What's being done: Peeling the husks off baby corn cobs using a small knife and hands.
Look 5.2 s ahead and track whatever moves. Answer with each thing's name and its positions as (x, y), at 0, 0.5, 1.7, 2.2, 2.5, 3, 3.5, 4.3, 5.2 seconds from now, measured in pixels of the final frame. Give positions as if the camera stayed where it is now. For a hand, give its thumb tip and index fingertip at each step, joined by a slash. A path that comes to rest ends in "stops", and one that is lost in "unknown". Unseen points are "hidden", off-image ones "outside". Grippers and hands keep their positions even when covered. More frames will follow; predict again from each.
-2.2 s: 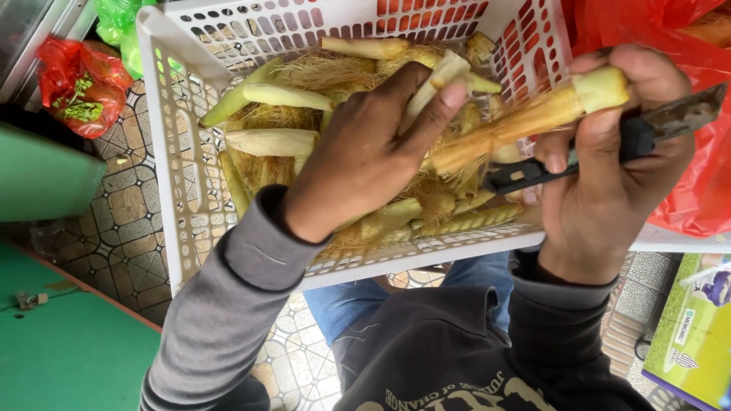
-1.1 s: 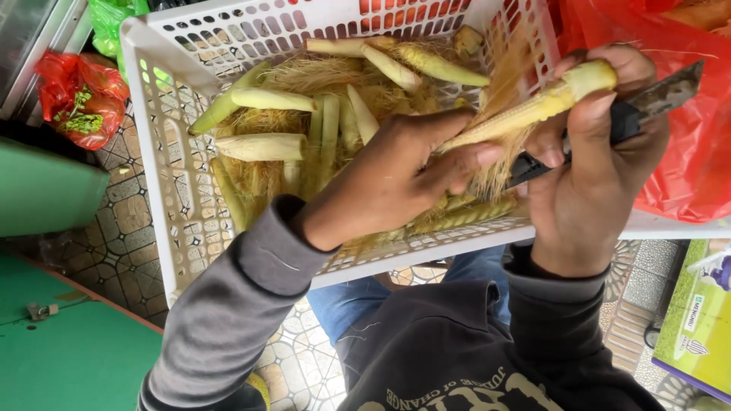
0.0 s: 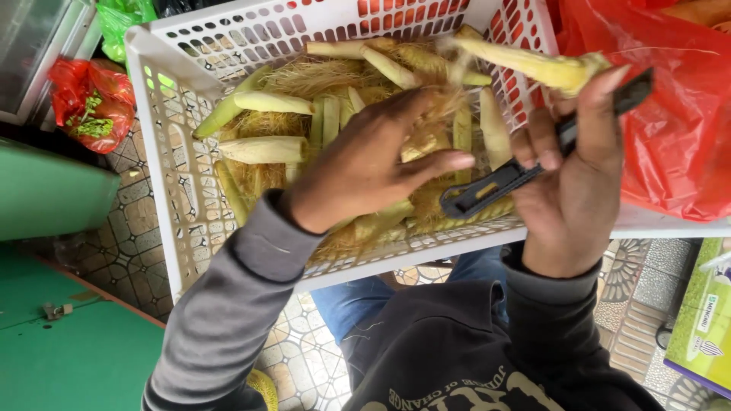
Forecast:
black utility knife: (548, 146) (501, 177) (581, 233) outside outside (651, 309) (588, 302) (589, 295) (597, 298)
baby corn cob: (531, 65) (473, 69) (564, 145) outside hidden hidden hidden hidden hidden
baby corn cob: (463, 135) (463, 135) (463, 135) (463, 135) (463, 135) (463, 135) (463, 135) (415, 131) (412, 167)
tuft of corn silk: (443, 103) (373, 45) (338, 50) hidden hidden hidden hidden hidden hidden
left hand: (465, 157)/(457, 97) (365, 59)/(394, 36) (392, 58)/(377, 79) (408, 160)/(384, 83) (386, 172)/(371, 115) (403, 156)/(414, 91) (346, 138)/(315, 152) (416, 121)/(425, 109) (393, 175)/(410, 158)
right hand: (604, 87)/(573, 106) (552, 110)/(524, 133) (656, 174)/(632, 169) outside outside (722, 280)/(689, 272) (610, 270)/(605, 268) (617, 263)/(619, 266) (628, 265)/(633, 271)

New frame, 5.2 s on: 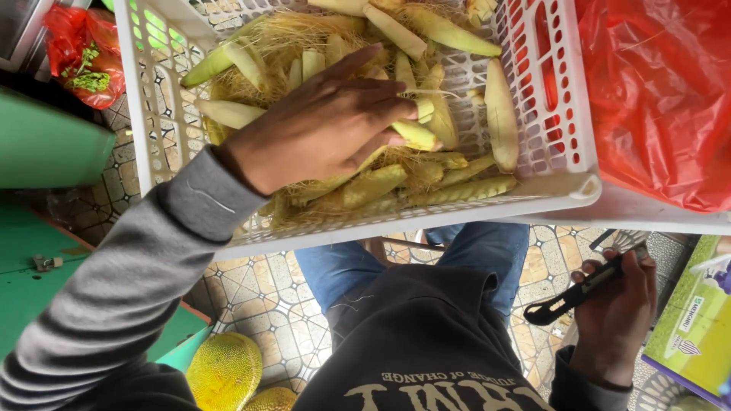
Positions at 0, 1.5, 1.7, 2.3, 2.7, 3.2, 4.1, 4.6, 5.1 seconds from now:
black utility knife: (588, 285) (452, 91) (448, 97) (436, 94) (441, 88) (442, 98) (445, 96) (436, 97) (437, 84)
baby corn cob: (411, 131) (414, 71) (419, 74) (421, 70) (416, 72) (416, 84) (415, 76) (393, 81) (406, 78)
left hand: (391, 137)/(409, 119) (389, 97)/(387, 53) (394, 100)/(390, 48) (385, 85)/(384, 48) (390, 93)/(385, 49) (406, 111)/(396, 64) (400, 105)/(395, 51) (374, 96)/(396, 88) (374, 86)/(411, 86)
right hand: (624, 255)/(629, 261) (458, 112)/(469, 101) (451, 116)/(466, 105) (440, 112)/(461, 109) (444, 106)/(459, 107) (445, 116)/(463, 113) (444, 114)/(462, 114) (438, 114)/(451, 110) (440, 106)/(452, 108)

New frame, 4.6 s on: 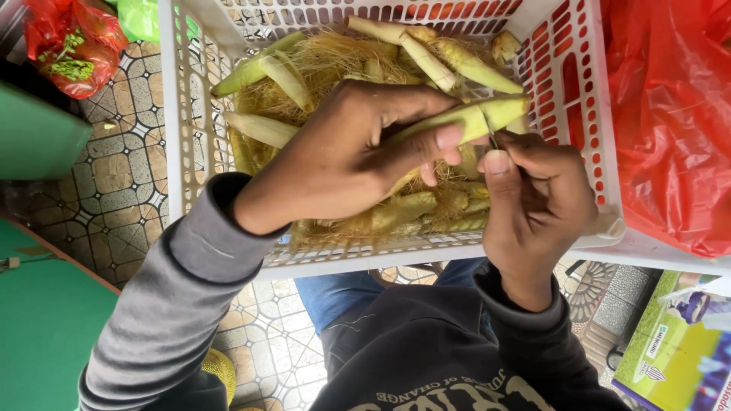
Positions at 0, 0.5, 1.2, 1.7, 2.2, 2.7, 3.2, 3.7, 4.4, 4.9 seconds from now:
black utility knife: (495, 142) (502, 131) (533, 143) (479, 116) (463, 158) (549, 141) (564, 165) (585, 151) (680, 180) (713, 201)
baby corn cob: (463, 126) (474, 122) (394, 47) (439, 83) (389, 59) (490, 109) (489, 132) (514, 108) (621, 101) (646, 98)
pale corn husk: hidden hidden hidden hidden hidden hidden (461, 88) (457, 183) hidden hidden
left hand: (453, 141)/(469, 133) (455, 131)/(476, 131) (385, 62)/(428, 32) (435, 115)/(454, 56) (380, 56)/(387, 7) (470, 132)/(484, 71) (436, 99)/(456, 33) (489, 147)/(506, 61) (545, 133)/(576, 85) (642, 147)/(675, 108)
right hand: (496, 158)/(507, 154) (506, 153)/(512, 154) (534, 159)/(549, 152) (484, 135)/(498, 129) (441, 130)/(442, 125) (506, 102)/(521, 72) (535, 144)/(531, 103) (552, 109)/(554, 80) (702, 115)/(693, 86) outside

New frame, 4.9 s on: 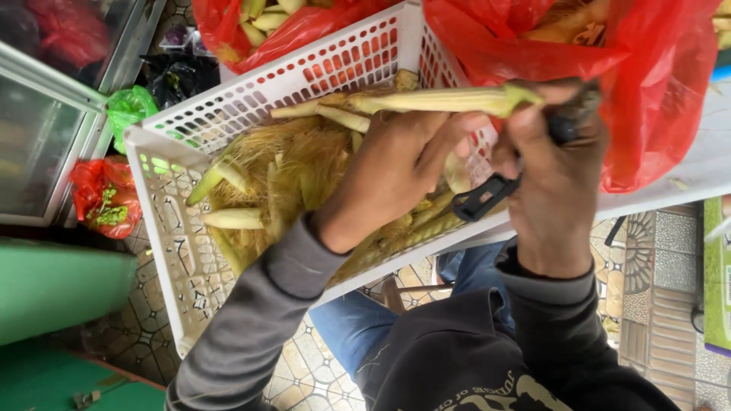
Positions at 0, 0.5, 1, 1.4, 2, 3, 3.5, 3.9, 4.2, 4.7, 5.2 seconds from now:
black utility knife: (531, 154) (711, 138) (700, 232) (523, 320) (517, 305) (522, 290) (582, 266) (445, 164) (396, 121) stops
baby corn cob: hidden hidden hidden hidden hidden (412, 201) (412, 129) (372, 109) (358, 116) (377, 116) (379, 122)
left hand: (466, 134)/(479, 97) (291, 183)/(277, 148) (291, 192)/(284, 161) (356, 188)/(366, 151) (381, 159)/(400, 146) (425, 193)/(403, 202) (408, 142)/(408, 121) (377, 129)/(365, 102) (363, 134)/(349, 107) (381, 144)/(364, 107) (385, 146)/(372, 107)
right hand: (532, 107)/(531, 116) outside outside (532, 286)/(530, 290) (523, 269)/(521, 265) (528, 259)/(527, 261) (595, 260)/(604, 268) (422, 147)/(431, 138) (399, 127)/(411, 126) (400, 131)/(418, 130) (402, 131)/(420, 141)

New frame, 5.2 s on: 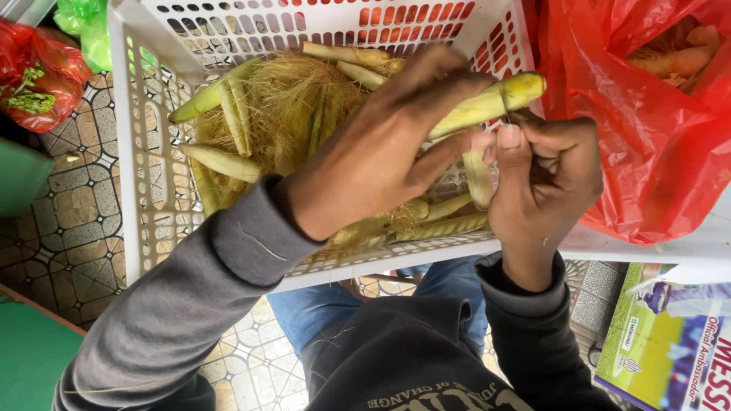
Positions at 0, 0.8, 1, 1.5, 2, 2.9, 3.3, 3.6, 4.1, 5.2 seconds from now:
black utility knife: (507, 118) (520, 121) (523, 122) (532, 119) (503, 120) (418, 155) (526, 142) (554, 139) (572, 135) (600, 155)
baby corn cob: (482, 107) (492, 111) (490, 107) (466, 79) (474, 84) (358, 59) (491, 110) (492, 121) (518, 96) (539, 121)
pale corn husk: hidden hidden hidden hidden hidden hidden hidden (459, 78) (410, 58) (410, 58)
left hand: (471, 136)/(488, 87) (477, 129)/(489, 94) (495, 130)/(491, 86) (462, 52)/(477, 87) (481, 94)/(502, 59) outside (488, 144)/(492, 94) (435, 83)/(446, 8) (480, 128)/(489, 75) (451, 157)/(458, 155)
right hand: (513, 127)/(522, 145) (525, 136)/(535, 147) (530, 141)/(541, 153) (529, 135)/(538, 144) (515, 132)/(520, 131) (405, 147)/(410, 136) (541, 93)/(533, 98) (566, 120)/(556, 87) (583, 92)/(578, 67) (584, 123)/(581, 93)

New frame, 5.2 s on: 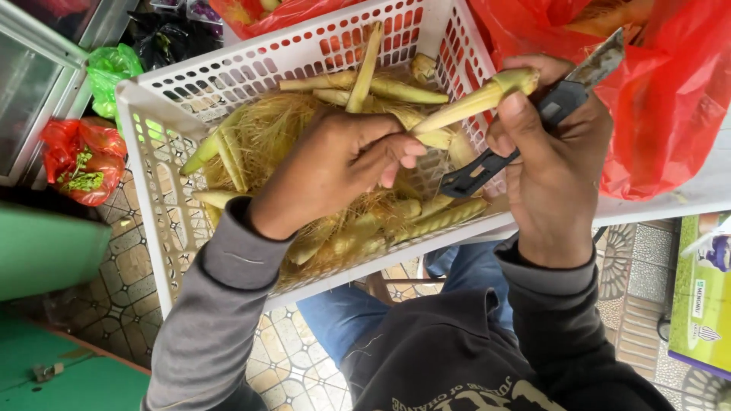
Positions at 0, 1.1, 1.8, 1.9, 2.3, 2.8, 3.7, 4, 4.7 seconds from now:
black utility knife: (537, 120) outside (563, 284) (564, 281) (602, 288) (514, 256) (426, 120) (433, 122) (437, 124)
baby corn cob: hidden hidden hidden hidden (416, 130) (430, 115) (409, 109) (415, 109) (410, 118)
left hand: (410, 152)/(417, 149) (356, 179)/(370, 137) (394, 167)/(370, 142) (380, 161)/(365, 134) (413, 148)/(415, 120) (424, 135)/(428, 103) (409, 130)/(393, 81) (393, 128)/(398, 86) (408, 139)/(394, 99)
right hand: (509, 96)/(508, 68) outside (567, 266)/(576, 262) (566, 261)/(576, 258) (614, 271)/(630, 275) (514, 267)/(526, 241) (441, 140)/(441, 118) (442, 133)/(441, 119) (448, 142)/(454, 131)

